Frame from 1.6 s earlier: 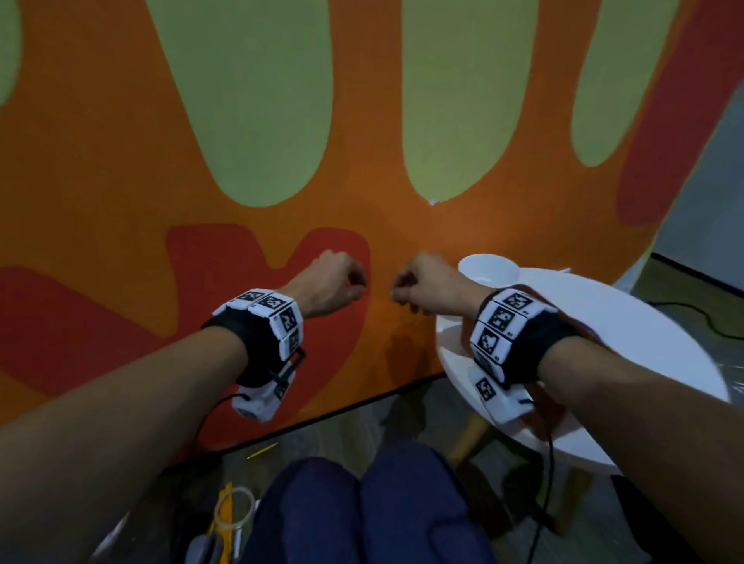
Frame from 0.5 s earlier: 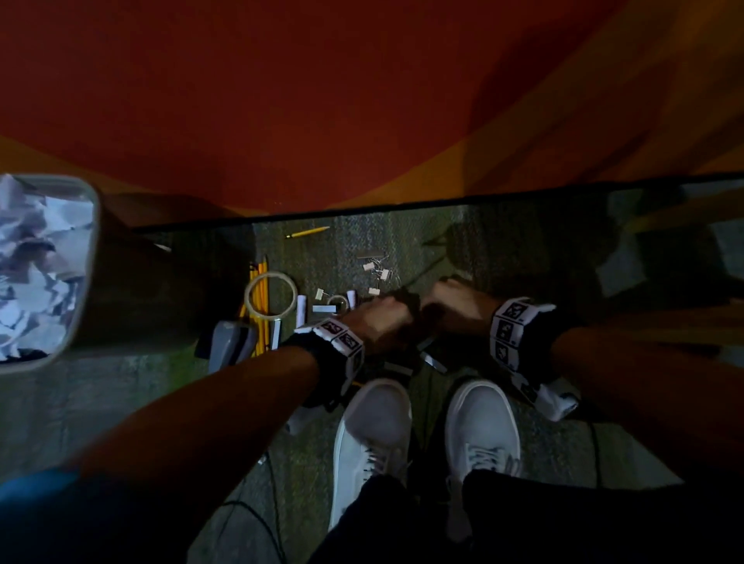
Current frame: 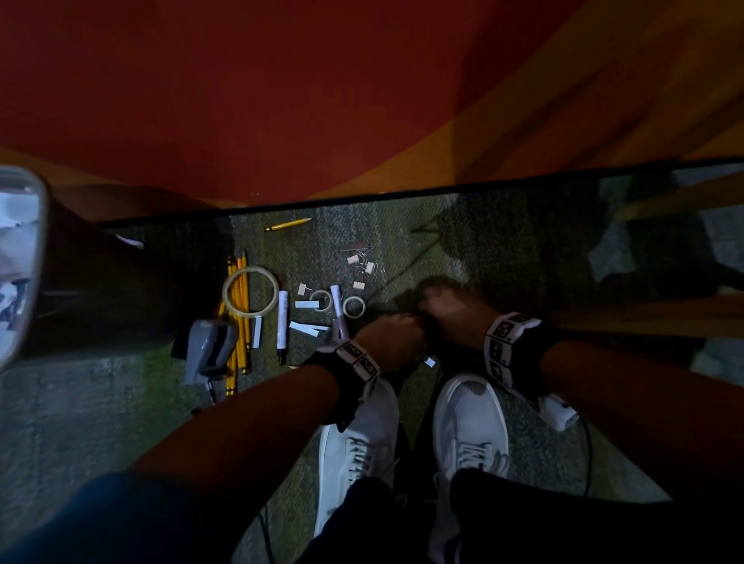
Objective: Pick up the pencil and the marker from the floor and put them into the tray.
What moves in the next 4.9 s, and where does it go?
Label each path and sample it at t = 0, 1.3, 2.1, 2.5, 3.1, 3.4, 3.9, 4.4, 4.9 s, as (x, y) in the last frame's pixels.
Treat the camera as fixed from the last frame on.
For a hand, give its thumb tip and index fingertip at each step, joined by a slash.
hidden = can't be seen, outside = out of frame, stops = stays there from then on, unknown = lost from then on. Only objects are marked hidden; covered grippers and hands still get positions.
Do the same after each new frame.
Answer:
silver strip of staples: hidden hidden hidden (383, 364) (383, 364) (383, 364) (380, 359) (396, 273) outside
silver strip of staples: (316, 327) hidden hidden hidden hidden hidden (327, 325) (301, 251) hidden

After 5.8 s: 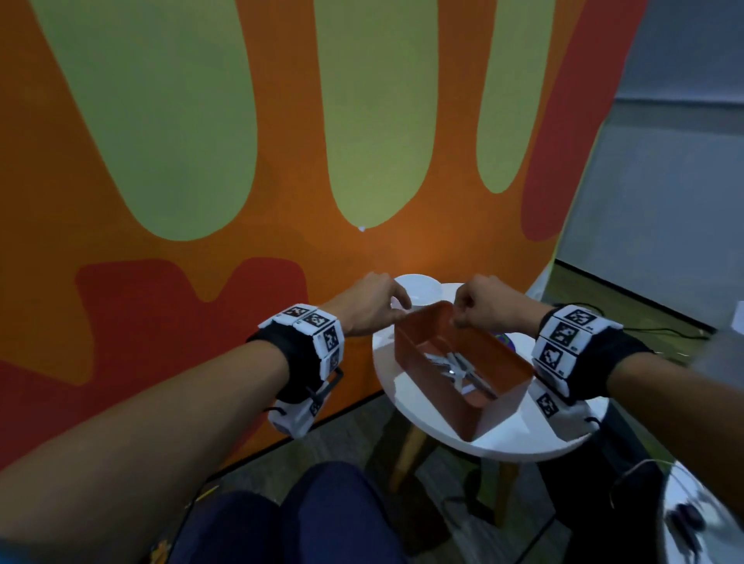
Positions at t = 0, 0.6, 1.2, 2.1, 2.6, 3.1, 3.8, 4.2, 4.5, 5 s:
small pale binder clip: (257, 523) (257, 523) (257, 523) (257, 523) (259, 522) (262, 522) (255, 434) (335, 328) (445, 311) hidden
silver strip of staples: (214, 554) (214, 554) (214, 554) hidden hidden (212, 551) (219, 438) (293, 331) (398, 311) hidden
left hand: (400, 312)/(405, 308) (203, 408)/(209, 405) (193, 543)/(202, 543) outside (218, 556)/(216, 543) outside/(207, 559) (221, 448)/(220, 445) (299, 339)/(295, 340) (399, 322)/(389, 322) (319, 337)/(317, 340)
right hand: (453, 323)/(460, 322) (262, 392)/(270, 391) (241, 496)/(245, 505) (257, 527)/(256, 525) (266, 526)/(257, 522) (263, 524)/(259, 523) (251, 438)/(247, 427) (332, 329)/(333, 313) (434, 317)/(430, 306) (348, 332)/(347, 325)

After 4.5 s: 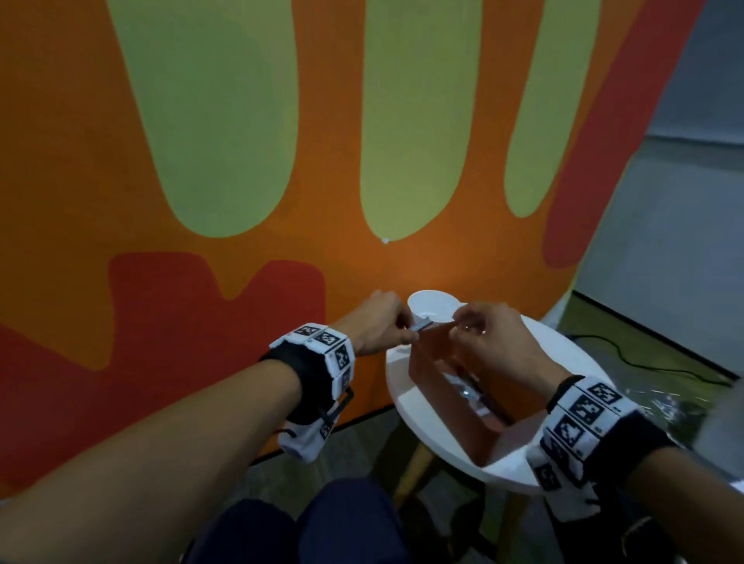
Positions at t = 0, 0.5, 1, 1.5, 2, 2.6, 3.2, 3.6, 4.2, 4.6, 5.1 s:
small pale binder clip: (247, 512) (247, 512) (247, 512) (247, 512) (247, 512) (248, 507) (239, 510) (230, 505) (229, 442) (289, 347) hidden
small pale binder clip: (255, 510) (255, 510) (255, 510) (255, 510) (256, 508) (267, 497) (258, 490) (260, 465) (264, 422) (324, 347) (439, 356)
silver strip of staples: (251, 503) (251, 503) (251, 503) (251, 503) (251, 503) (251, 503) (251, 503) (249, 501) (254, 431) (310, 346) hidden
left hand: (420, 336)/(409, 335) (338, 344)/(335, 347) (190, 485)/(198, 488) (225, 515)/(229, 520) (248, 507)/(245, 505) (246, 512)/(242, 513) (237, 515)/(232, 514) (230, 510)/(230, 504) (234, 445)/(230, 438) (295, 354)/(291, 346) (420, 345)/(425, 322)
right hand: (457, 333)/(453, 322) (368, 341)/(367, 334) (252, 460)/(251, 464) (261, 512)/(261, 504) (260, 518)/(258, 510) (266, 506)/(268, 497) (266, 493)/(258, 492) (250, 502)/(250, 499) (257, 430)/(258, 431) (315, 348)/(318, 351) (446, 358)/(451, 352)

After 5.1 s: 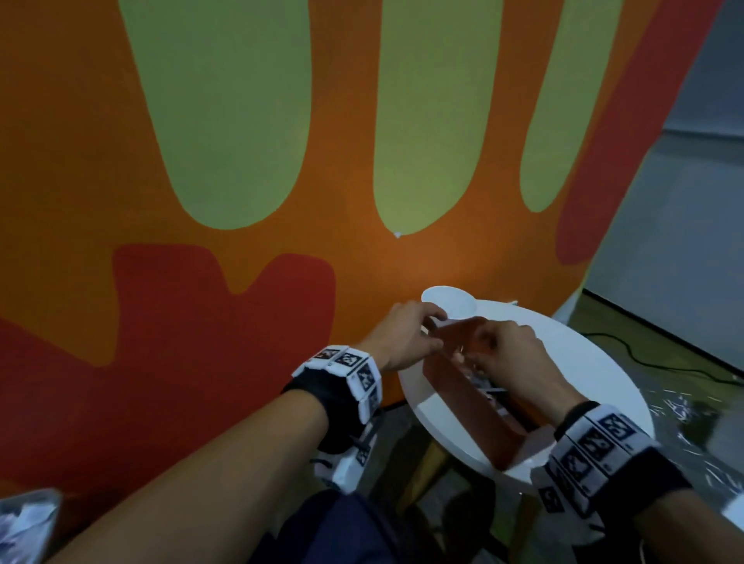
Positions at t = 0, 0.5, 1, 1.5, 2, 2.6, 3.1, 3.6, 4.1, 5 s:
small pale pink tape roll: (223, 540) (223, 540) (223, 540) (223, 540) (223, 542) (209, 446) (299, 312) (475, 352) hidden hidden
small green tape roll: (254, 550) (254, 550) (254, 550) (254, 550) (254, 549) (239, 447) (337, 326) (496, 364) hidden hidden
left hand: (439, 343)/(444, 320) (221, 392)/(225, 383) (165, 510)/(176, 508) (203, 543)/(212, 539) (219, 537)/(216, 534) (206, 443)/(205, 437) (304, 306)/(298, 304) (463, 340)/(461, 333) (255, 350)/(252, 352) outside
right hand: (466, 358)/(471, 351) (268, 406)/(267, 397) (230, 496)/(229, 496) (248, 536)/(246, 538) (256, 544)/(260, 539) (247, 439)/(249, 436) (350, 317)/(349, 316) (501, 342)/(500, 341) (294, 362)/(297, 362) (235, 555)/(246, 550)

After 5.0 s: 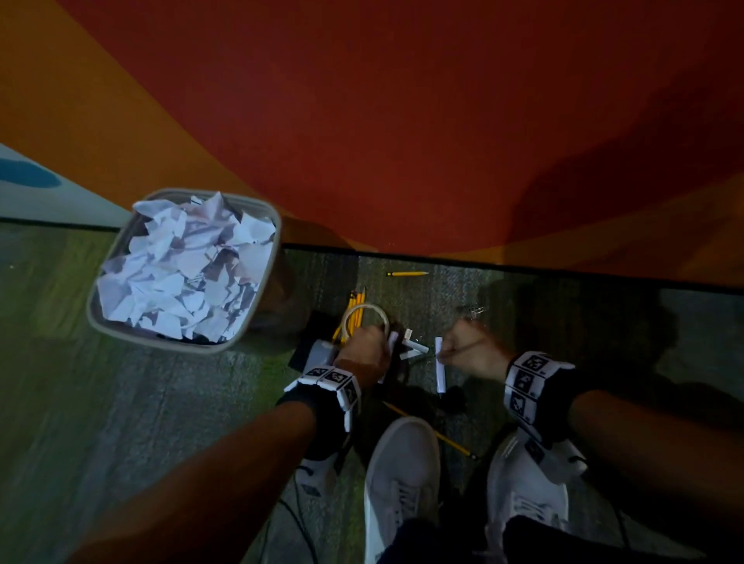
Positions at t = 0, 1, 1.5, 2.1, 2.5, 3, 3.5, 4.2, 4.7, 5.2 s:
white marker with black cap: (392, 344) (461, 247) hidden hidden hidden hidden hidden hidden hidden hidden
white marker with black cap: (441, 366) (524, 270) hidden hidden hidden hidden hidden hidden hidden hidden
long yellow pencil: (436, 433) (436, 433) (436, 433) (436, 433) (436, 433) (436, 433) (436, 433) (436, 433) (421, 425) (429, 386)
left hand: (390, 342)/(381, 357) (470, 235)/(455, 233) unknown
right hand: (441, 361)/(454, 364) (523, 260)/(528, 239) unknown

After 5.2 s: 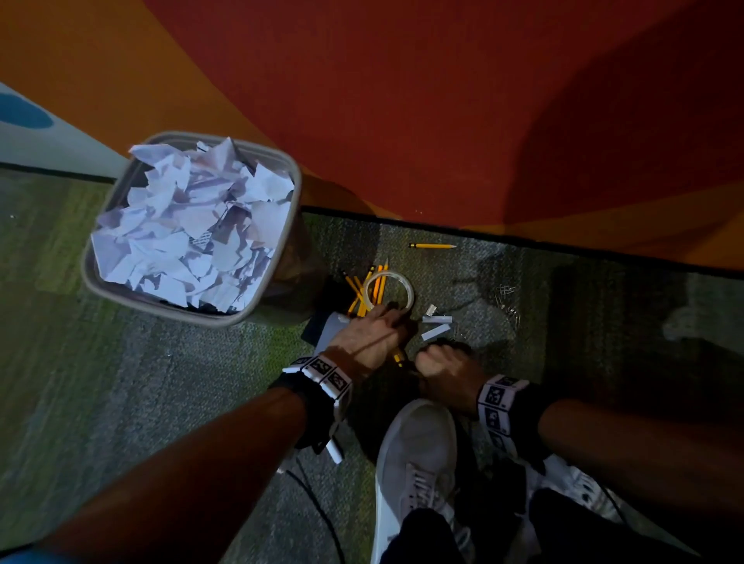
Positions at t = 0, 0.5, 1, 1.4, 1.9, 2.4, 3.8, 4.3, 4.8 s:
long yellow pencil: (462, 369) (476, 314) outside hidden hidden hidden hidden hidden hidden
long yellow pencil: (387, 340) (391, 311) (547, 113) hidden hidden hidden hidden hidden hidden
left hand: (392, 334)/(408, 325) (420, 277)/(423, 266) (562, 135)/(579, 115) unknown
right hand: (436, 405)/(433, 382) (460, 284)/(461, 285) (717, 143)/(731, 133) unknown

